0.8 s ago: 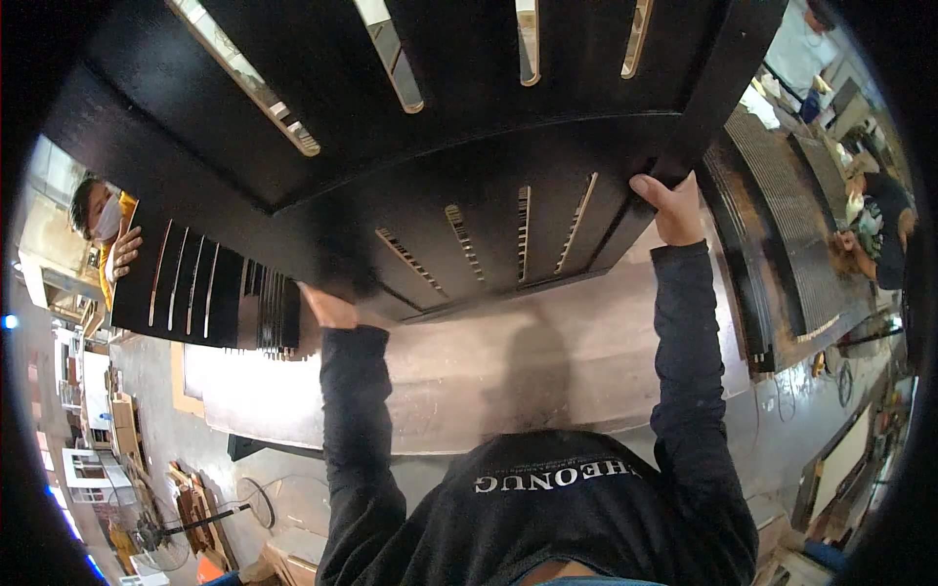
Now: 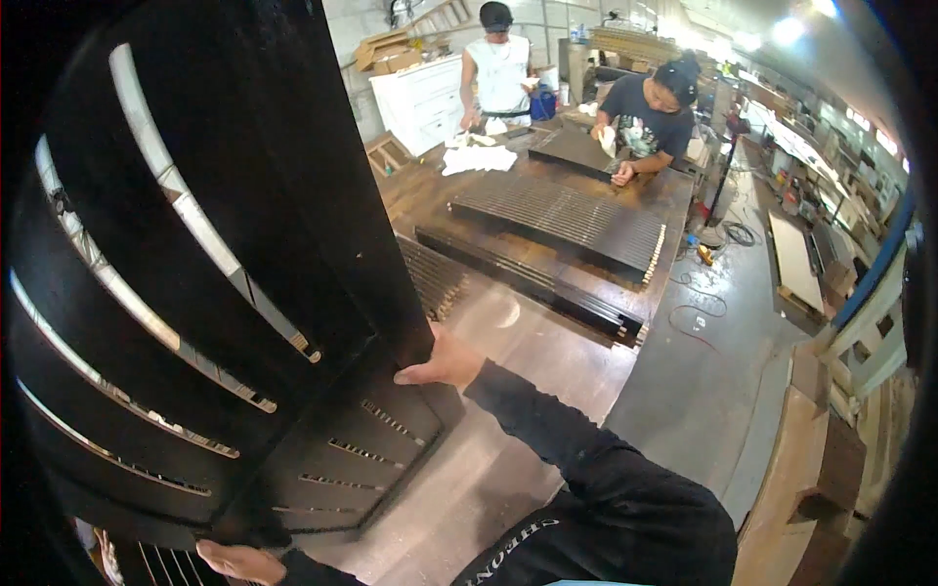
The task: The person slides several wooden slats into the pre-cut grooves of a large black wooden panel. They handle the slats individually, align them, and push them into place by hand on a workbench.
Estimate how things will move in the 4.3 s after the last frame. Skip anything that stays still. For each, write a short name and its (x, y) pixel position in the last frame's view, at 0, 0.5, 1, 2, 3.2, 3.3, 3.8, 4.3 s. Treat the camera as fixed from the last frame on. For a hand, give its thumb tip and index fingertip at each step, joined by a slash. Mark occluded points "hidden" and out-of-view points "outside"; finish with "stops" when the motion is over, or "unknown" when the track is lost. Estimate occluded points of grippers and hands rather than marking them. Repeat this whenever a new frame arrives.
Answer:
large black slotted wooden panel: (213, 359) (188, 372) (246, 353) (278, 361) (244, 408) (210, 408) (224, 420) (231, 379)
left hand: (197, 535)/(189, 529) (209, 567)/(223, 556) (219, 545)/(203, 535) (227, 553)/(221, 532) outside/(241, 575) outside/(231, 583) (244, 584)/(234, 581) outside
right hand: (401, 377)/(389, 328) (380, 394)/(373, 332) (433, 374)/(423, 321) (470, 383)/(462, 326) (458, 414)/(445, 373) (445, 409)/(429, 355) (450, 438)/(438, 400) (426, 394)/(411, 324)

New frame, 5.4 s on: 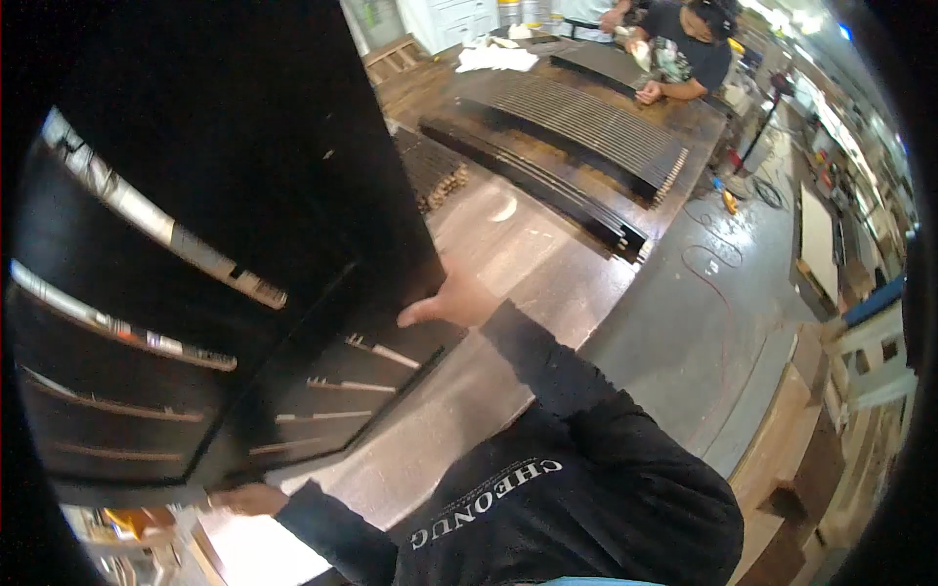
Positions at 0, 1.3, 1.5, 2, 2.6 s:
large black slotted wooden panel: (213, 322) (262, 276) (258, 227) (223, 222) (201, 248)
left hand: (210, 495)/(212, 484) (212, 480)/(202, 466) (264, 443)/(256, 431) (240, 435)/(240, 417) (317, 437)/(309, 441)
right hand: (404, 321)/(402, 281) (442, 260)/(441, 229) (463, 266)/(450, 236) (427, 273)/(428, 249) (407, 282)/(410, 258)

